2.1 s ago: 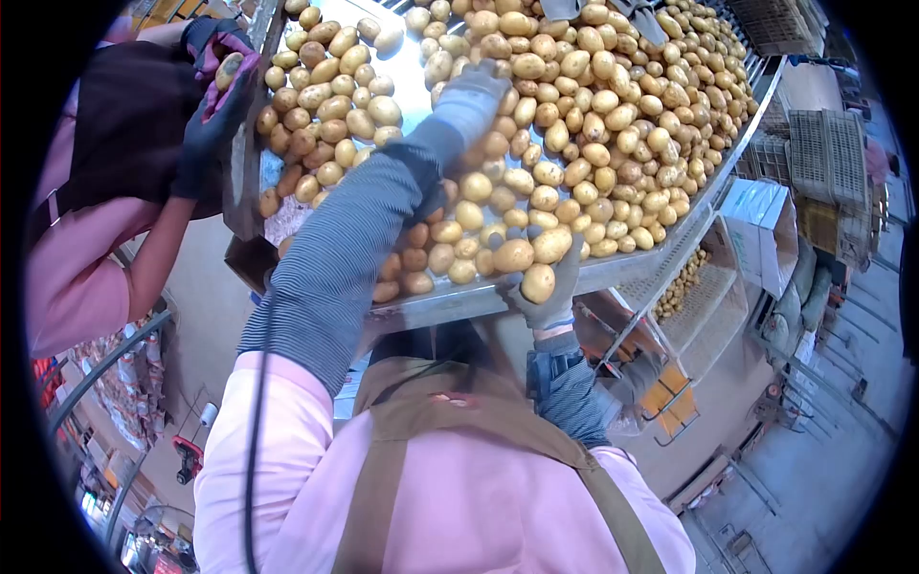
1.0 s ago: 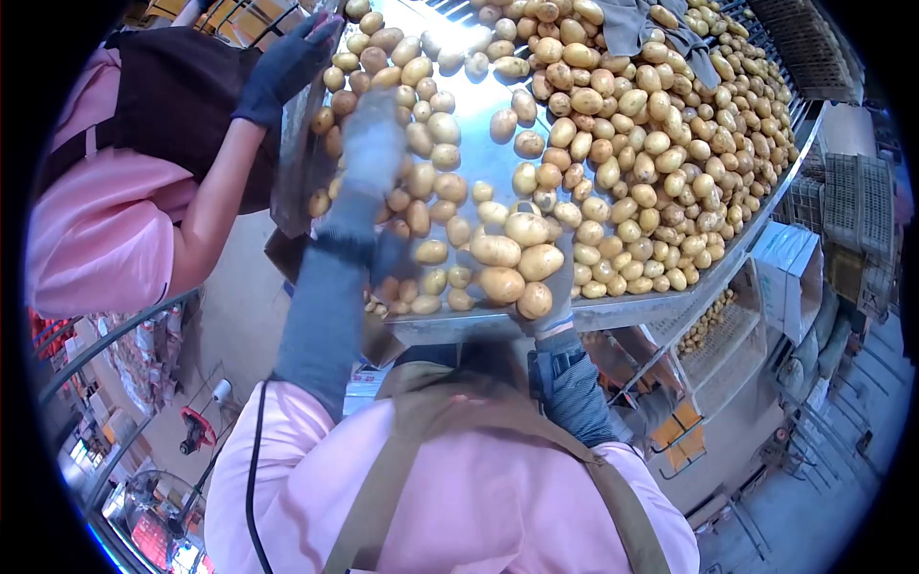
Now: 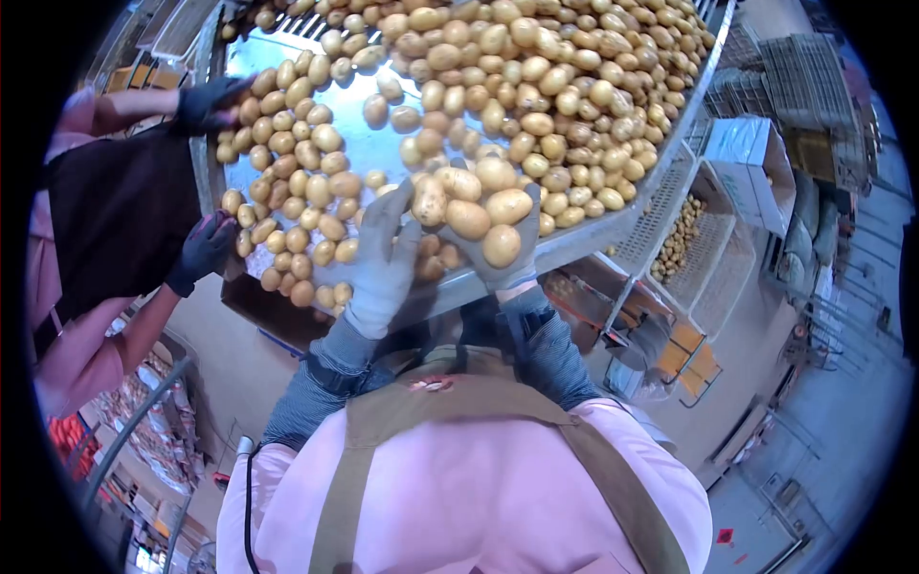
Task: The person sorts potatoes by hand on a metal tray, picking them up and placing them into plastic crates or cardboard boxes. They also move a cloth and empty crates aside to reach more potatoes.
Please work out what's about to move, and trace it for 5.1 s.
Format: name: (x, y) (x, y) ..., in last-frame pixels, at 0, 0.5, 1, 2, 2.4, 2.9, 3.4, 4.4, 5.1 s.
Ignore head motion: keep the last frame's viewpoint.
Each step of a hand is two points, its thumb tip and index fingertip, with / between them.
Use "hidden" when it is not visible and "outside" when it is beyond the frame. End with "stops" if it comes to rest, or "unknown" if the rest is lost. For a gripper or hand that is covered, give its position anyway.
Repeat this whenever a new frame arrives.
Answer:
handful of large yellow potatoes: (475, 205) (753, 262) (813, 194) hidden hidden hidden hidden hidden hidden
large brownish potato: hidden hidden hidden hidden hidden hidden (371, 306) (484, 318) (643, 275)
left hand: (417, 230)/(409, 191) (673, 215)/(668, 189) (636, 226)/(638, 207) (346, 324)/(342, 312) (299, 308)/(274, 292) (273, 257)/(253, 264) (292, 292)/(268, 279) (458, 328)/(468, 308) (416, 276)/(397, 254)
right hand: (485, 185)/(477, 171) (752, 274)/(756, 264) (819, 226)/(806, 207) (375, 148)/(370, 111) (289, 244)/(278, 221) (364, 315)/(343, 309) (376, 311)/(360, 300) (477, 325)/(460, 302) (669, 263)/(632, 262)

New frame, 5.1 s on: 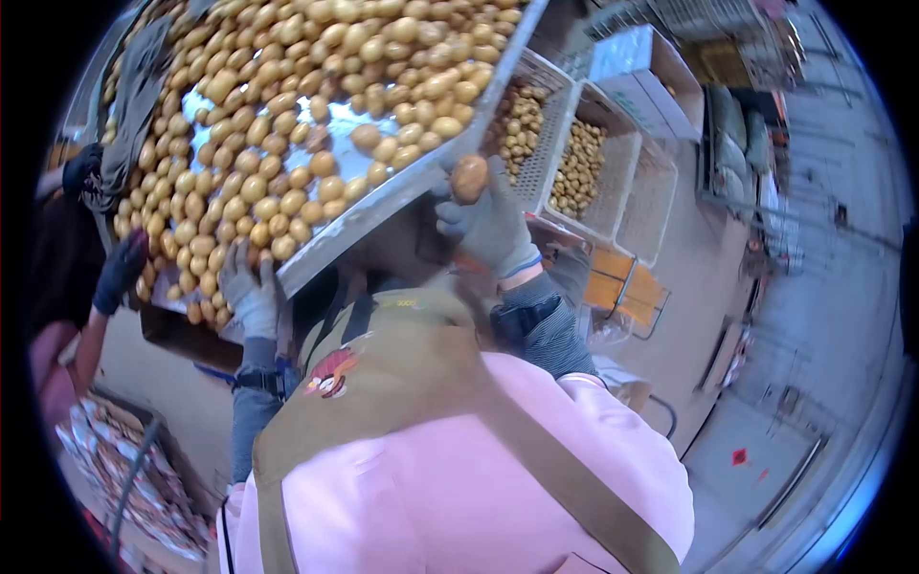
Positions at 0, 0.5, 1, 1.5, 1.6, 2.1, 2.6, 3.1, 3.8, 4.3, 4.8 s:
large brownish potato: (468, 178) (563, 248) (724, 126) hidden hidden hidden hidden hidden hidden hidden hidden
left hand: (265, 257)/(243, 240) (260, 262)/(235, 245) (253, 268)/(232, 248) (219, 293)/(196, 287) (206, 313)/(187, 309) (181, 353)/(185, 340) (171, 286)/(159, 279) (169, 311)/(153, 311) (252, 277)/(246, 270) (217, 236)/(205, 218) (207, 306)/(201, 294)
right hand: (499, 157)/(449, 168) (588, 231)/(546, 237) (744, 159)/(738, 149) (334, 194)/(321, 188) (281, 244)/(273, 232) (173, 293)/(168, 275) (190, 299)/(190, 290) (211, 279)/(196, 268) (296, 214)/(296, 207) (303, 201)/(294, 194) (217, 259)/(217, 239)

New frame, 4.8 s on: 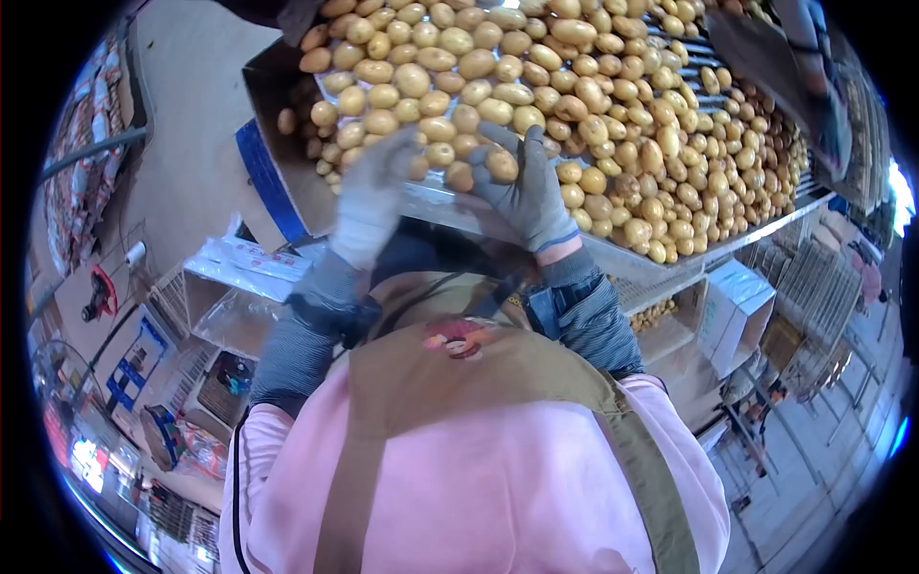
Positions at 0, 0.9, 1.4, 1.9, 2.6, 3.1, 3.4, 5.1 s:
left hand: (410, 158)/(407, 134) (343, 104)/(321, 102) (332, 109)/(310, 99) (310, 80)/(311, 92) (306, 89)/(324, 90) (347, 106)/(323, 105) (343, 109)/(321, 95) (463, 87)/(472, 70)
right hand: (500, 155)/(502, 130) (381, 159)/(375, 128) (426, 154)/(423, 114) (343, 107)/(352, 81) (359, 67)/(373, 36) (376, 154)/(361, 122) (409, 53)/(425, 28) (608, 345)/(606, 343)

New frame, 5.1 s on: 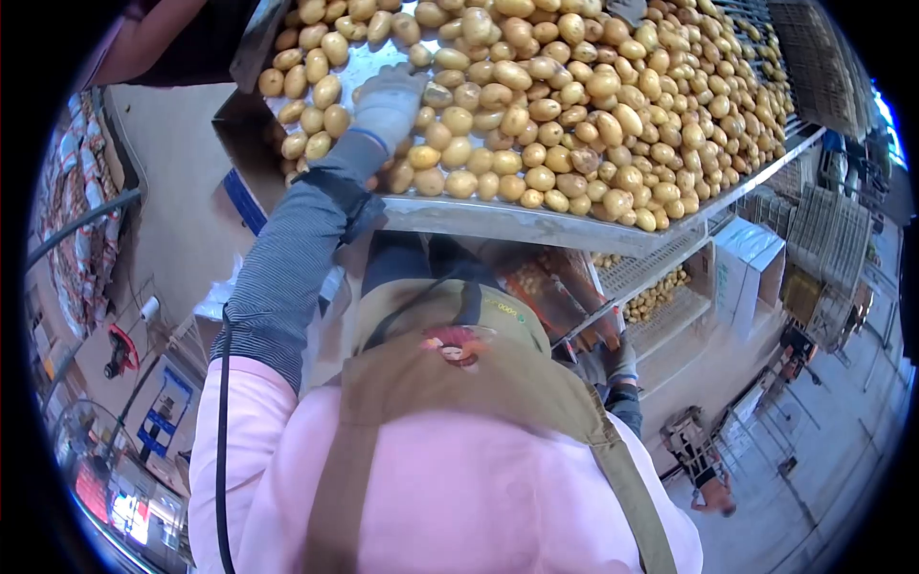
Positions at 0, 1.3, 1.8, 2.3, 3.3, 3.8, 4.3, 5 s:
small yellow potato: (610, 342) (661, 336) hidden hidden hidden hidden hidden hidden
handful of small yellow potatoes: hidden hidden hidden hidden (575, 212) (594, 262) (634, 270) (624, 365)
left hand: (409, 96)/(416, 79) (467, 170)/(477, 153) (565, 190)/(572, 153) (553, 106)/(567, 92) (574, 185)/(579, 159) (612, 203)/(605, 173) (650, 131)/(651, 121) (556, 263)/(573, 248)
right hand: (616, 326)/(614, 324) (680, 347)/(673, 343) (621, 172)/(660, 157) (680, 339)/(671, 328) (582, 201)/(574, 183) (623, 246)/(598, 222) (647, 252)/(645, 229) (639, 365)/(633, 342)

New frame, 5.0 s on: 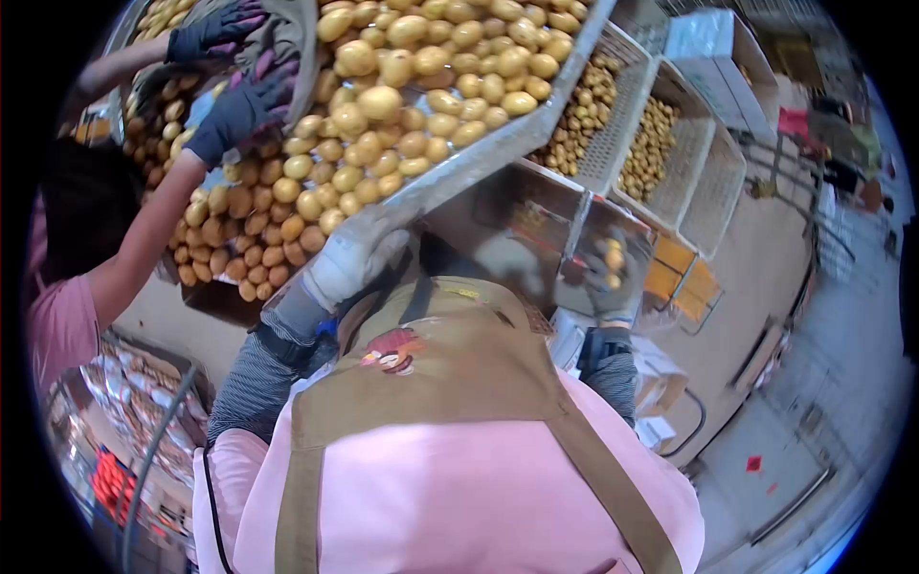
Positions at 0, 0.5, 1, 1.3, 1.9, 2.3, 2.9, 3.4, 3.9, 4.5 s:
handful of large yellow potatoes: hidden hidden hidden hidden hidden hidden (363, 117) (392, 117) (491, 80) (552, 70)
left hand: (403, 241)/(415, 212) (312, 298)/(317, 282) (275, 272)/(282, 257) (271, 245)/(271, 230) (309, 184)/(303, 151) (317, 186)/(313, 167) (278, 10)/(273, 2) (302, 35)/(315, 16) (433, 43)/(431, 9) (496, 38)/(495, 7)
right hand: (629, 252)/(609, 230) (458, 145)/(472, 112) (318, 193)/(304, 169) (306, 145)/(289, 126) (291, 39)/(309, 6) (292, 100)/(295, 69) (374, 72)/(356, 83) (407, 73)/(380, 90) (479, 69)/(464, 51) (556, 52)/(529, 38)

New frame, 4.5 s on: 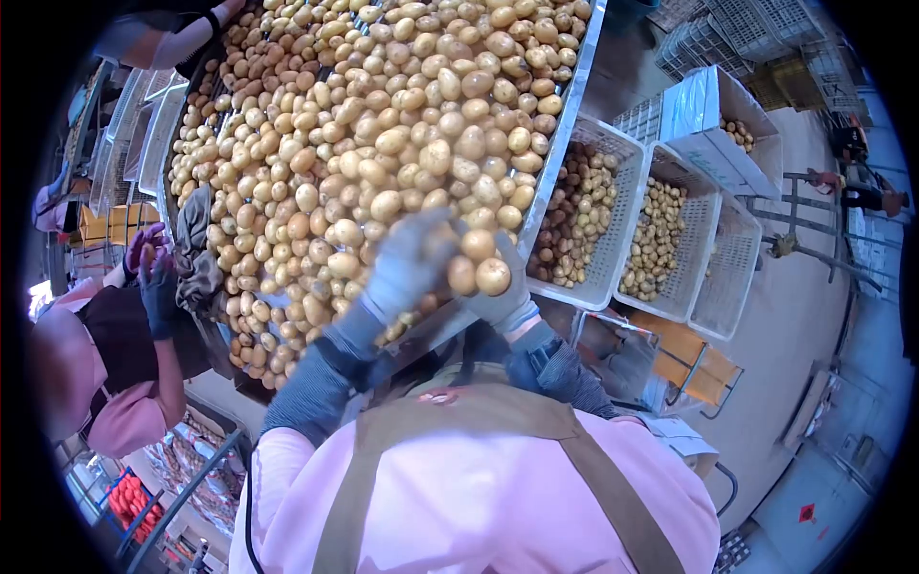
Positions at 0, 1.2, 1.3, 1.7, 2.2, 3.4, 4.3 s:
handful of large yellow potatoes: (478, 265) (545, 226) (540, 220) (557, 211) (651, 272) hidden hidden
left hand: (438, 233)/(434, 200) (446, 84)/(434, 66) (444, 57)/(437, 53) (506, 52)/(504, 27) (664, 268)/(682, 238) (341, 393)/(342, 382) (307, 366)/(309, 352)
right hand: (476, 252)/(461, 232) (559, 221)/(537, 203) (549, 210)/(535, 192) (543, 207)/(545, 191) (650, 255)/(632, 231) (356, 270)/(345, 223) (302, 262)/(307, 249)

